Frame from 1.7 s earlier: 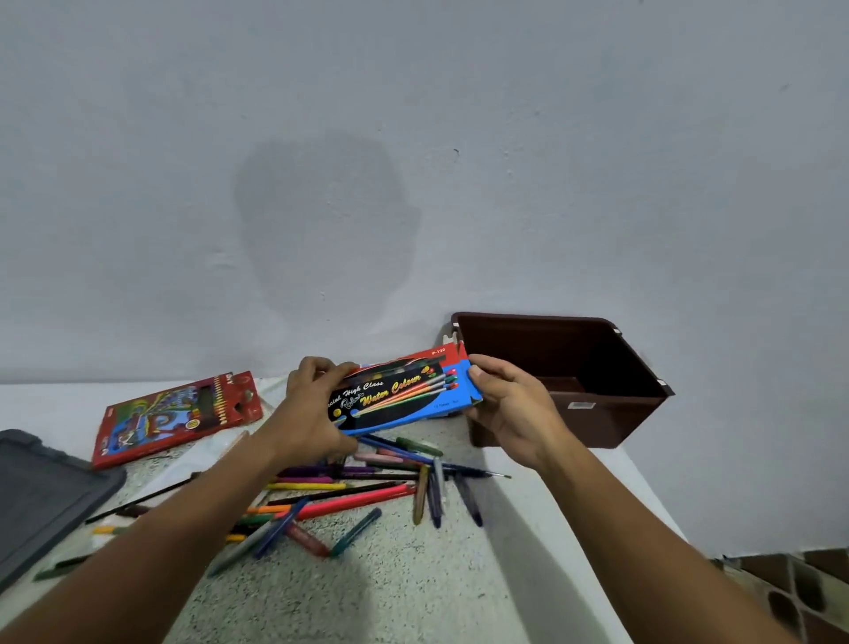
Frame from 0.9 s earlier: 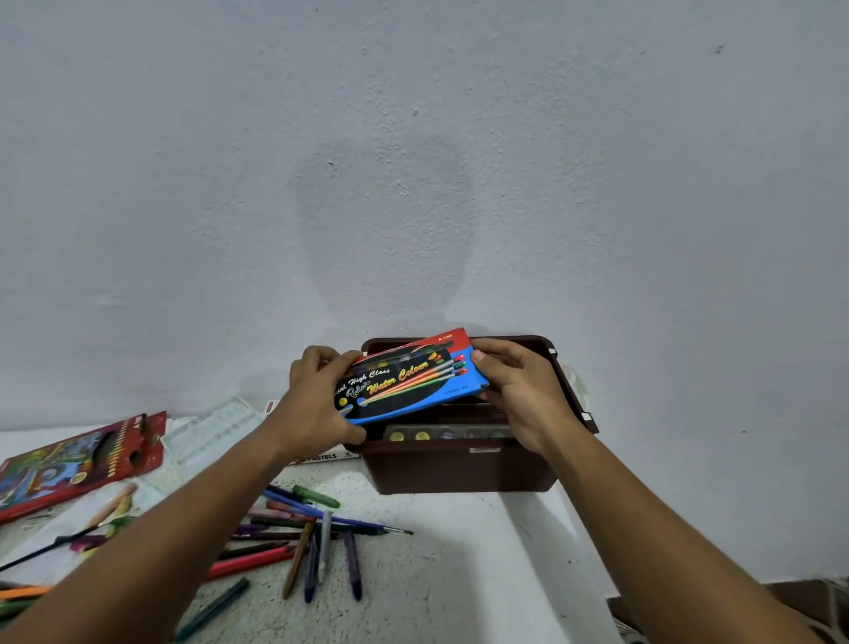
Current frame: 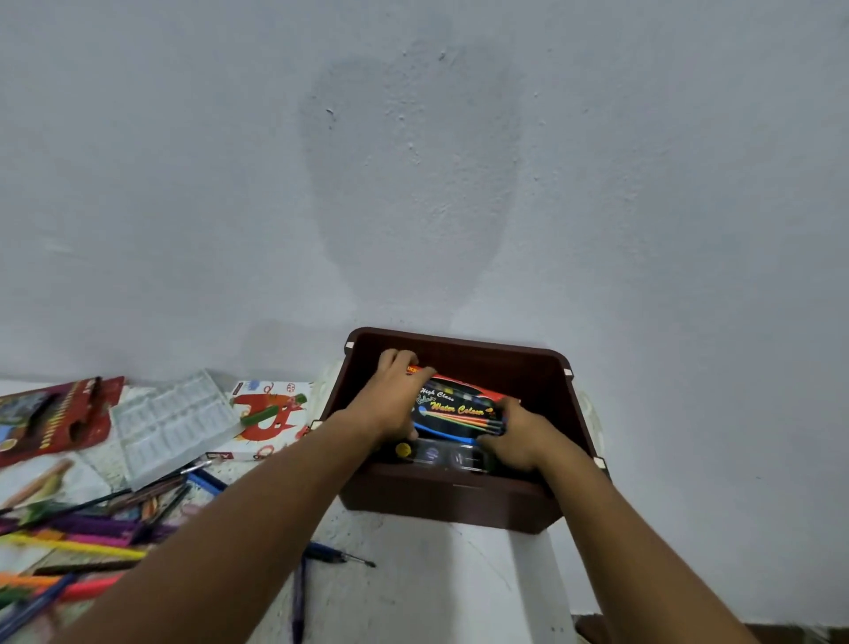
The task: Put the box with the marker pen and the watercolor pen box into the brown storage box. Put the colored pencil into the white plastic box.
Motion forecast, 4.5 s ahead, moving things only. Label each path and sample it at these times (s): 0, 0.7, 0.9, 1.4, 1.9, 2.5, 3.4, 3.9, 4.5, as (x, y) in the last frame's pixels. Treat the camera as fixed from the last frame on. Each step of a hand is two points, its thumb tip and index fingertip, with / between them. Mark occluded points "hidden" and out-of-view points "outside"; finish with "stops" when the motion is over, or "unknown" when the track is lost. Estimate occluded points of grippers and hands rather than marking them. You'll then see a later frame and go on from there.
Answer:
black, blue and red watercolor box: (456, 408) (444, 422) (419, 423) (448, 419) stops
white slotted plastic tray: (175, 426) (175, 426) (175, 426) (195, 412) (209, 408) (205, 465) outside outside outside
left hand: (414, 426)/(431, 357) (405, 426)/(414, 414) (381, 367)/(395, 356) (170, 465)/(162, 438) (94, 474)/(100, 473) outside outside outside outside
right hand: (476, 438)/(492, 404) (463, 448)/(470, 433) (462, 441)/(472, 425) (308, 376)/(331, 361) (186, 432)/(212, 406) (136, 483)/(165, 454) (134, 643)/(133, 617) outside/(145, 613) (142, 622)/(158, 573)

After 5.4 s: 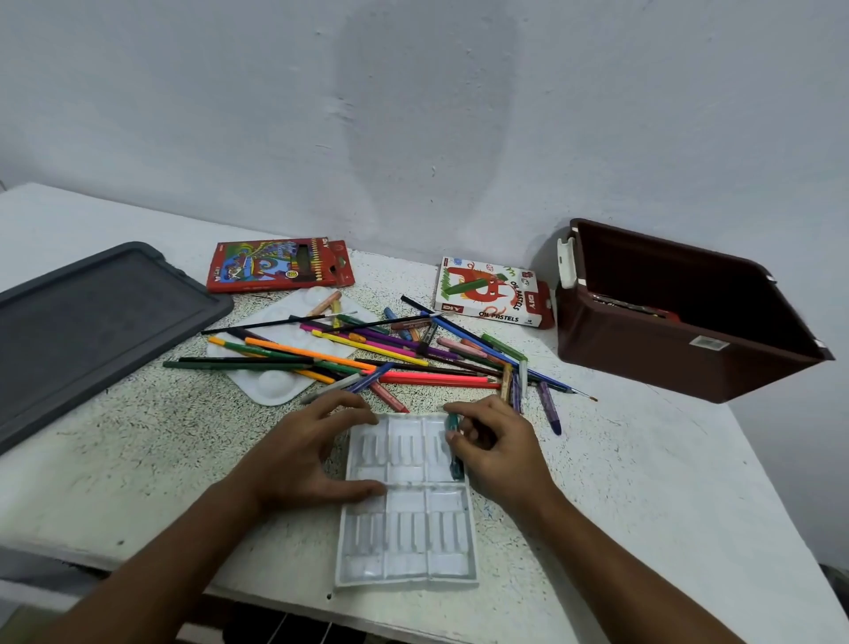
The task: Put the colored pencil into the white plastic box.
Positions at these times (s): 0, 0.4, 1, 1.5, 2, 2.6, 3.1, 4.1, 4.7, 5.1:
white slotted plastic tray: (407, 494) (407, 493) (409, 492) (419, 490) stops
ochre oil pastel: (505, 382) (505, 382) (505, 382) (505, 399) (503, 395) (461, 408) (457, 444) (457, 451) (457, 449) (452, 461)
right hand: (448, 432)/(443, 405) (450, 441)/(444, 400) (483, 400)/(474, 379) (510, 390)/(490, 373) (520, 405)/(506, 379) (458, 408)/(454, 367) (451, 436)/(449, 393) (453, 440)/(447, 403) (461, 464)/(454, 455) (491, 404)/(484, 386)

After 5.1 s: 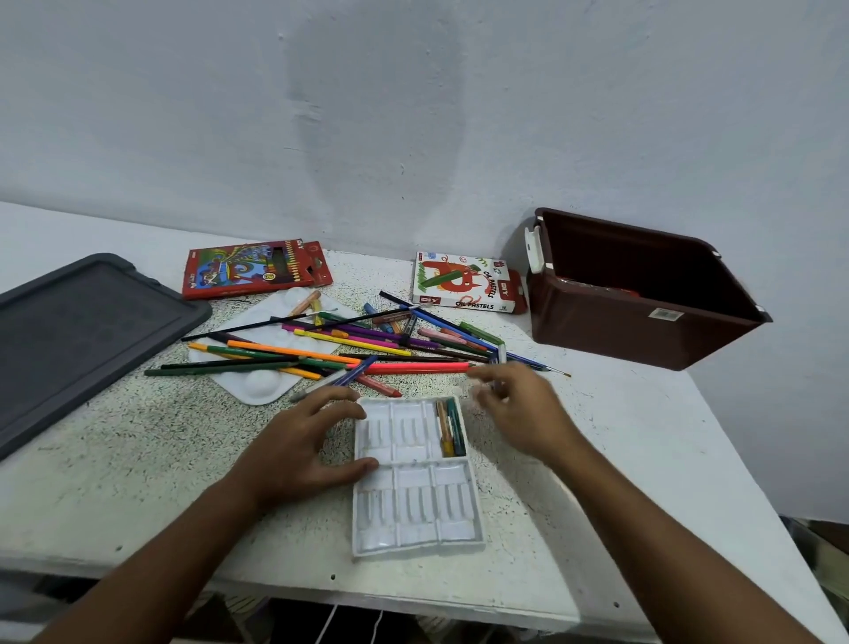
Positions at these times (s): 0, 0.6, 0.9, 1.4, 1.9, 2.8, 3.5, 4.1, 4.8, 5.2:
purple oil pastel: (525, 378) (523, 376) (508, 369) (431, 421) (422, 427) (447, 437) stops
white oil pastel: (501, 353) (501, 353) (501, 353) (501, 353) (501, 353) (499, 360) (501, 362) (519, 361) (436, 425) (420, 436)
left hand: (373, 461)/(365, 417) (370, 467)/(370, 413) (371, 466)/(369, 415) (371, 466)/(367, 417) (370, 466)/(368, 415) (357, 448)/(357, 422) (367, 453)/(374, 427) stops
right hand: (473, 385)/(465, 369) (520, 377)/(530, 373) (522, 368)/(519, 358) (450, 442)/(423, 421) (431, 423)/(426, 399) (496, 365)/(505, 356) (509, 370)/(515, 358) (528, 369)/(519, 352) (456, 420)/(422, 414) (437, 421)/(428, 411)

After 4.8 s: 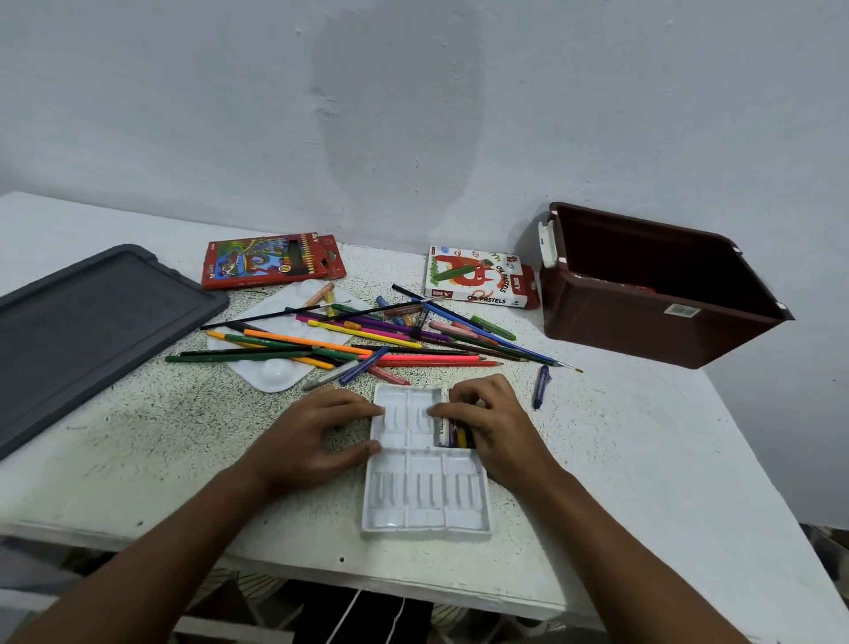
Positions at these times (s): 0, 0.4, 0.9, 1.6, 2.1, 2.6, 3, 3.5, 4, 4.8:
white oil pastel: (444, 416) (428, 426) (434, 421) (439, 422) (447, 414) stops
dark blue-violet oil pastel: (540, 386) (540, 386) (540, 386) (540, 386) (542, 381) (544, 376) (501, 373) (439, 401) (437, 412) (438, 416)
right hand: (465, 412)/(431, 405) (445, 412)/(437, 403) (435, 433)/(423, 408) (436, 440)/(431, 414) (485, 377)/(486, 360) (536, 378)/(548, 386) (513, 373)/(502, 359) (455, 405)/(428, 397) (444, 412)/(423, 406) (436, 414)/(429, 398)

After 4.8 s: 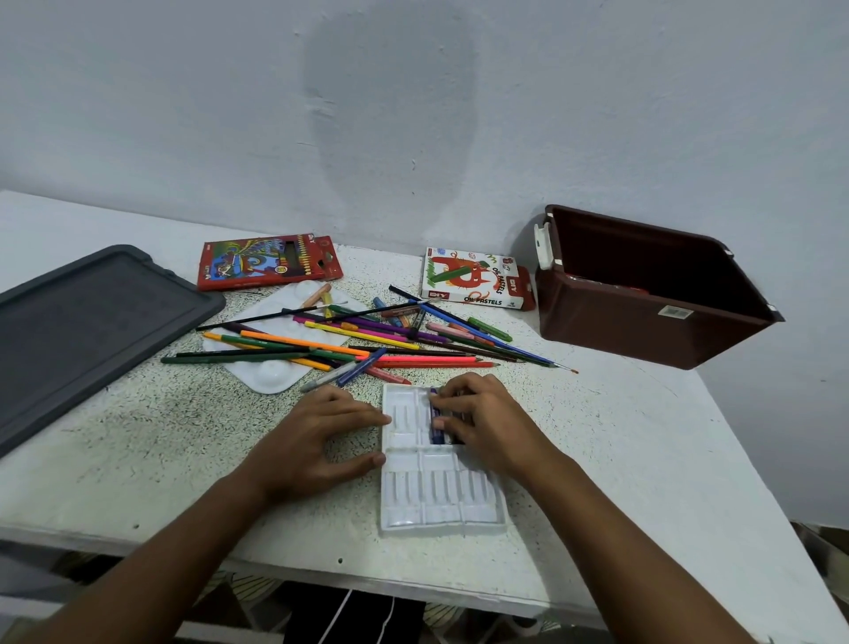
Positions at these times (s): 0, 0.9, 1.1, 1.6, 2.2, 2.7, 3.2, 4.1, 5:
green oil pastel: (490, 329) (490, 329) (480, 326) (488, 321) (433, 416) (421, 417) (415, 409) (409, 413) (409, 413)
pink oil pastel: (448, 331) (448, 331) (448, 331) (448, 331) (448, 331) (448, 331) (448, 331) (437, 328) (458, 311)
left hand: (382, 455)/(392, 416) (378, 447)/(389, 413) (374, 435)/(385, 405) (377, 430)/(387, 406) (380, 438)/(387, 405) stops
right hand: (434, 415)/(428, 399) (502, 330)/(498, 316) (503, 329)/(493, 316) (513, 327)/(503, 318) (454, 399)/(426, 397) (431, 405)/(415, 390) (423, 418)/(417, 395) (454, 324)/(446, 322) (476, 314)/(457, 305)

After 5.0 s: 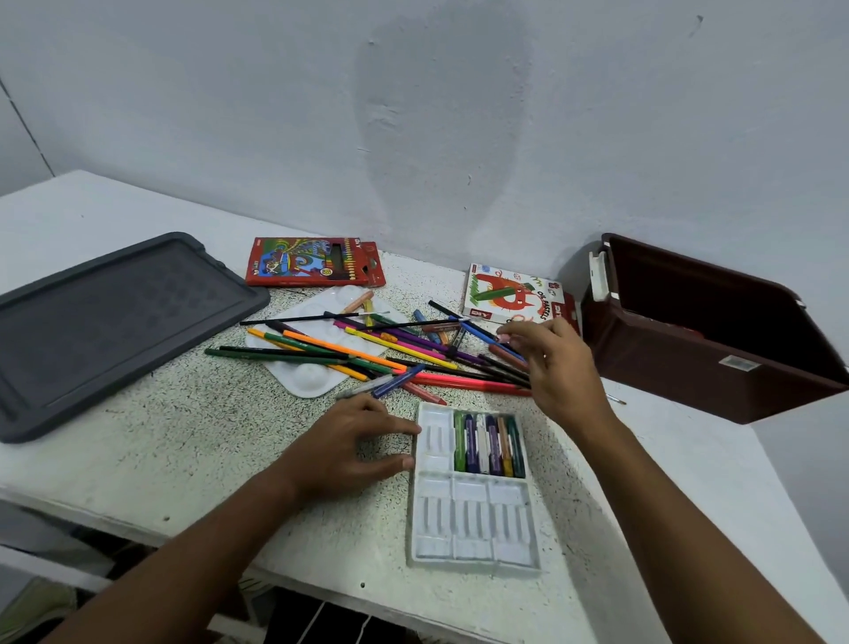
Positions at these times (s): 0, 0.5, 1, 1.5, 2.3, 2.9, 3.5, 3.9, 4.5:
pink oil pastel: (505, 337) (464, 428) (448, 441) (445, 441) (449, 446) stops
red-orange oil pastel: (507, 357) (507, 357) (507, 357) (507, 357) (503, 354) (498, 357) (446, 434) (435, 445) (434, 442)
right hand: (522, 341)/(502, 330) (483, 449)/(450, 429) (456, 441)/(437, 420) (445, 445)/(440, 420) (515, 355)/(507, 347) (510, 355)/(504, 348) (450, 450)/(433, 433) (449, 444)/(423, 428) (425, 465)/(428, 435)

